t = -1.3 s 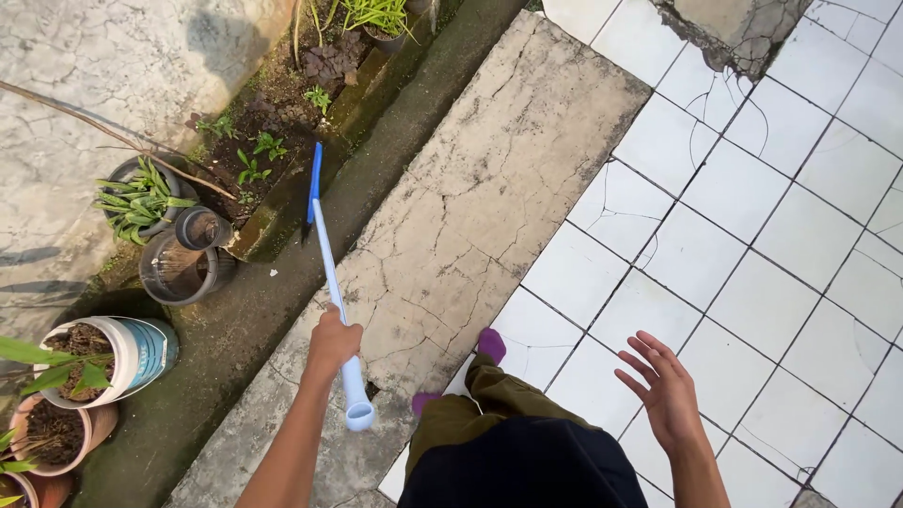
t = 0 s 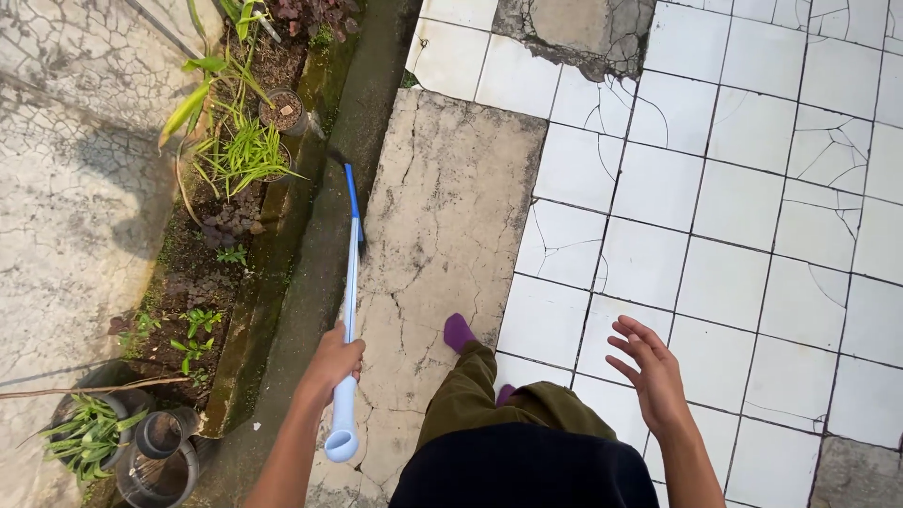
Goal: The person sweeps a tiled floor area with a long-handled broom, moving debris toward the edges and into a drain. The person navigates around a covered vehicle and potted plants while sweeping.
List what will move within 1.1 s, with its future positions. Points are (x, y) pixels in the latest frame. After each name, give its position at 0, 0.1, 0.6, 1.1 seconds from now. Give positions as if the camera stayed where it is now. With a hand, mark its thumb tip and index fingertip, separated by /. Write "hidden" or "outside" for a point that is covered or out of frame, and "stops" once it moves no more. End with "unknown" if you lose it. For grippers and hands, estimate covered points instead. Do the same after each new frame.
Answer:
blue long-handled broom: (351, 282) (403, 275) (623, 323) (425, 173)
left hand: (360, 348)/(342, 321) (400, 338)/(384, 321) (608, 356)/(595, 337) (436, 228)/(414, 213)
right hand: (633, 338)/(618, 320) (626, 329)/(616, 311) (654, 261)/(649, 238) (765, 168)/(755, 144)

